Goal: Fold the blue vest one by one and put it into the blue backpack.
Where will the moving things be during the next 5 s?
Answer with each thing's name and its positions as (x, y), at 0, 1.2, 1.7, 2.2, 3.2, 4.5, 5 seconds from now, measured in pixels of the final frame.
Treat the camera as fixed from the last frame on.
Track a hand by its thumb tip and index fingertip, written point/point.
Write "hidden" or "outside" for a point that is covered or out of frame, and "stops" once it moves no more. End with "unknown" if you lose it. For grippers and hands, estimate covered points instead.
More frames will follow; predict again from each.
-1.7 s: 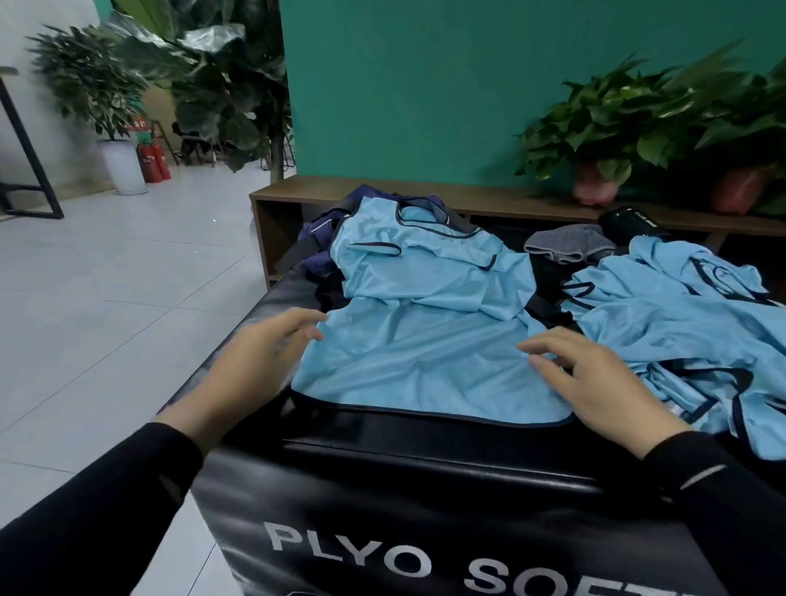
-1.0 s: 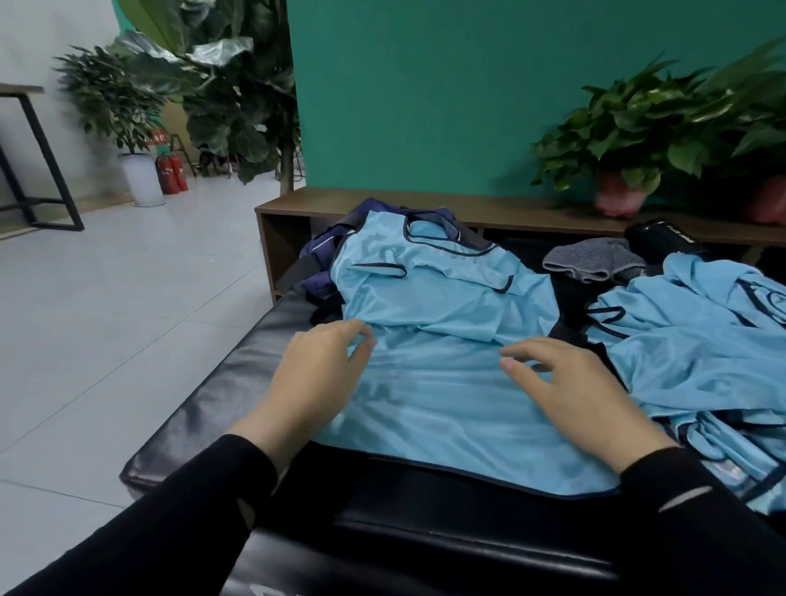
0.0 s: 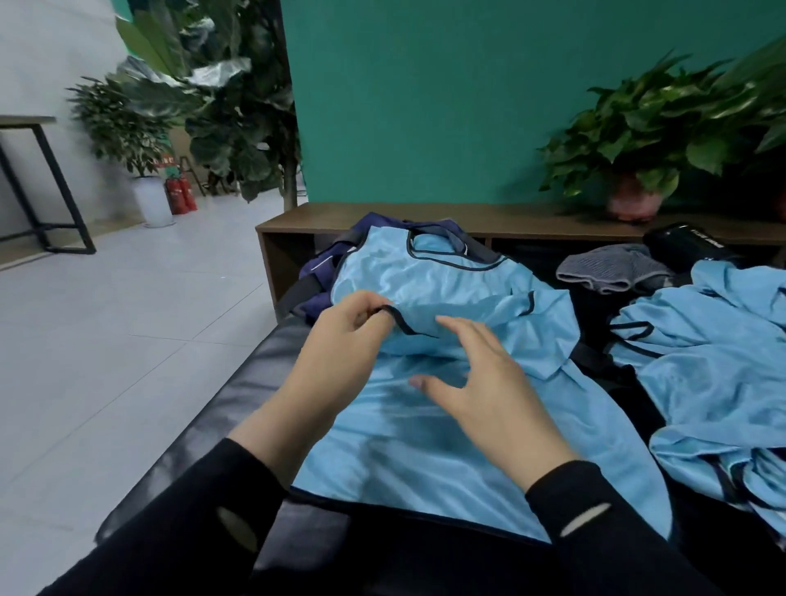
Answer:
light blue vest with black trim: (424, 362) (438, 373) (444, 377) (451, 380) (453, 389) (492, 560) (459, 274)
right hand: (412, 375)/(435, 317) (573, 333)/(556, 317) unknown

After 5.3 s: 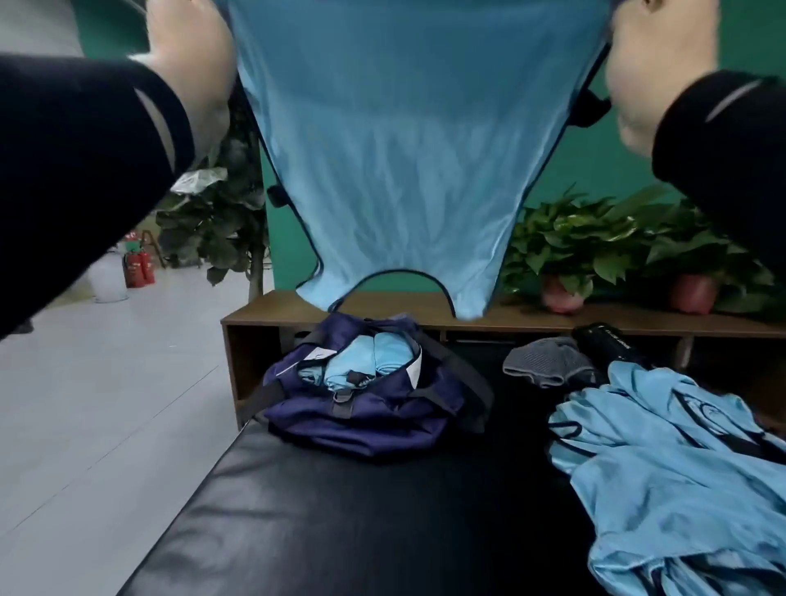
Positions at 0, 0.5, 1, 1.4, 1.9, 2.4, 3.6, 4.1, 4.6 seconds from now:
light blue vest with black trim: (407, 417) (399, 455) (406, 487) (404, 498) outside (427, 490) (421, 480) (426, 527) (417, 551)

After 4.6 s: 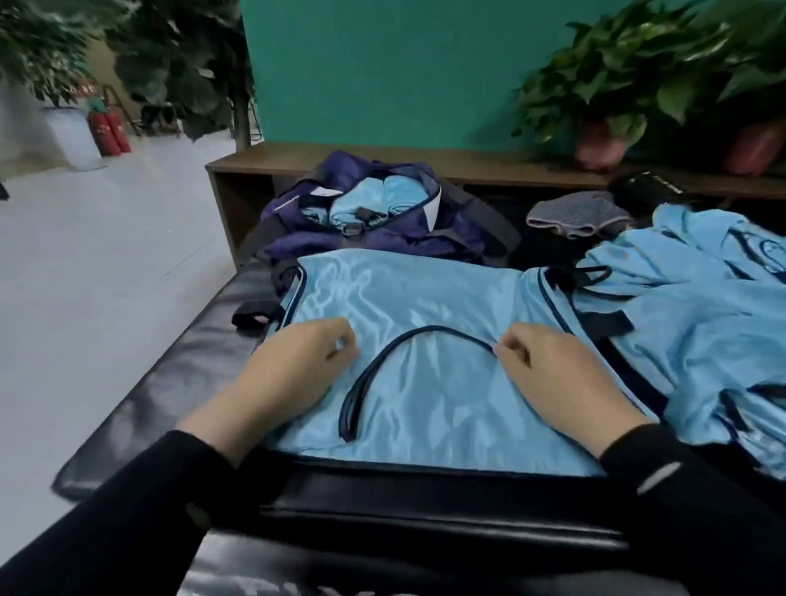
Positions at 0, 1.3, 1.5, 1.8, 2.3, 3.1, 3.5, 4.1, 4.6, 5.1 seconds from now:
light blue vest with black trim: (436, 369) (408, 394) (400, 375) (377, 365) (401, 361) (387, 356) (443, 375) (464, 368) (477, 357) (483, 347)
left hand: (353, 344)/(347, 354) (256, 373)/(260, 381) (242, 319)/(230, 333) (234, 284)/(229, 268) (410, 368)/(405, 327) (264, 334)/(268, 344) (330, 364)/(349, 373) (327, 428)/(347, 399) (375, 350)/(352, 374) (368, 348)/(396, 360)
right hand: (494, 344)/(508, 367) (608, 365)/(583, 369) (552, 297)/(541, 293) (493, 273)/(506, 262) (455, 340)/(468, 304) (451, 353)/(465, 350) (512, 294)/(495, 307) (406, 546)/(396, 470) (481, 430)/(519, 487) (467, 415)/(453, 396)

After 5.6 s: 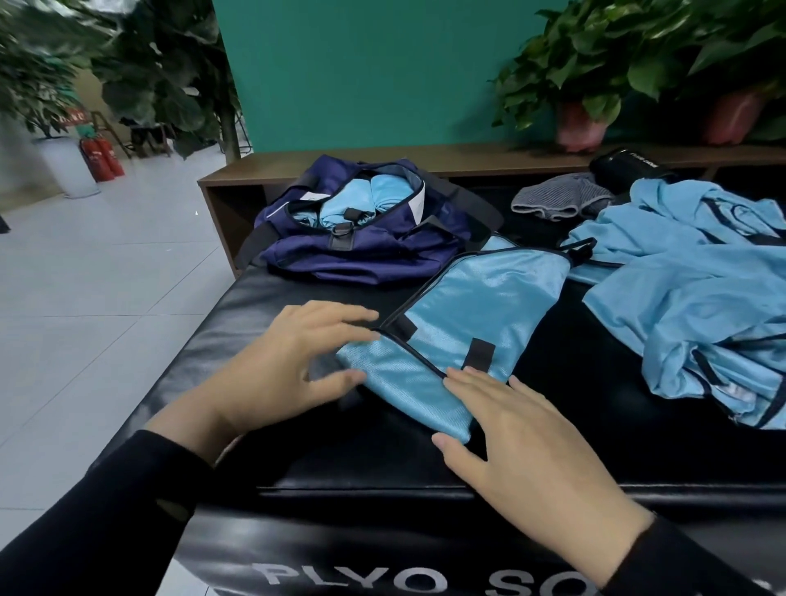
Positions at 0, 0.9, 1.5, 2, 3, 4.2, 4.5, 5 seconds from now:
light blue vest with black trim: (467, 332) (468, 357) (469, 351) (472, 356) (469, 372) (464, 373) (458, 369) (450, 366)
left hand: (361, 370)/(376, 339) (389, 383)/(377, 398) (407, 331)/(411, 336) (401, 408)/(425, 351) (410, 391)/(408, 380) (408, 373)/(399, 378) (406, 327)/(389, 350) (418, 319)/(410, 320)
right hand: (431, 424)/(440, 354) (518, 376)/(546, 408) (484, 436)/(473, 374) (492, 434)/(475, 366) (532, 399)/(517, 381) (515, 393)/(510, 379) (505, 339)/(505, 344) (491, 339)/(470, 331)

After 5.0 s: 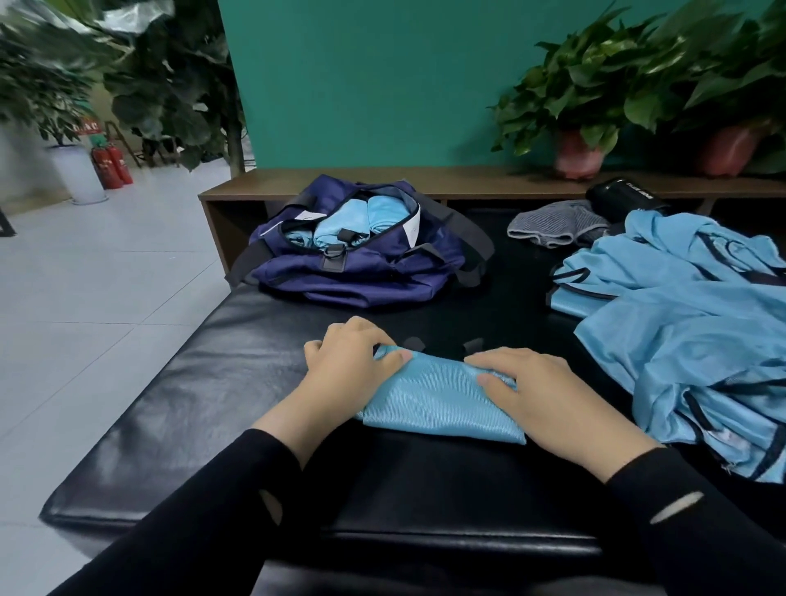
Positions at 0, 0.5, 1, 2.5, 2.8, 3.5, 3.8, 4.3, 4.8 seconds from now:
light blue vest with black trim: (436, 396) (431, 398) (438, 399) (391, 258) (339, 195) (303, 212) (305, 218) stops
left hand: (405, 346)/(397, 346) (410, 363)/(397, 332) (414, 346)/(422, 307) (286, 221)/(288, 227) (262, 187)/(272, 209) (264, 177)/(278, 195) (268, 182)/(280, 203) (276, 179)/(290, 198) (493, 267)/(502, 255)
right hand: (477, 371)/(457, 361) (445, 391)/(428, 345) (434, 386)/(443, 300) (405, 253)/(393, 260) (352, 187)/(349, 197) (291, 200)/(312, 221) (314, 218)/(309, 211) (332, 169)/(325, 184) (456, 306)/(456, 299)

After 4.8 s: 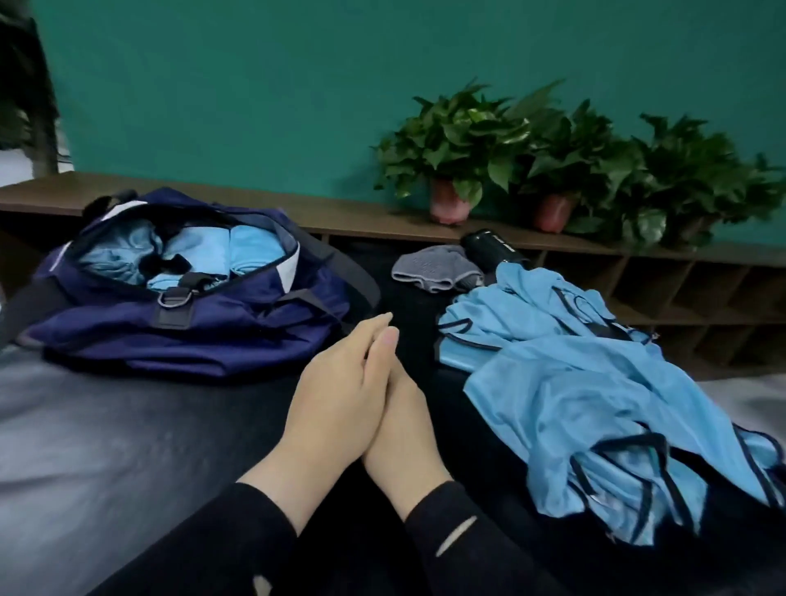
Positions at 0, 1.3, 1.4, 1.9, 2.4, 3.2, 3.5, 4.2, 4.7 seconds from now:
light blue vest with black trim: (608, 424) (479, 412) (401, 418) (299, 444) (288, 442) (269, 458) (252, 446) (265, 427) (242, 463)
left hand: (388, 332)/(395, 313) (260, 348)/(274, 347) (165, 361)/(177, 368) (223, 468)/(210, 468) (34, 425)/(63, 374) (3, 392)/(15, 374) (236, 497)/(225, 434) (96, 445)/(109, 365) (106, 463)/(149, 437)
right hand: (345, 375)/(344, 365) (431, 384)/(422, 340) (406, 435)/(412, 367) (389, 378)/(387, 409) (406, 360)/(428, 334) (405, 371)/(415, 332) (322, 497)/(331, 451) (416, 366)/(410, 328) (164, 566)/(210, 396)

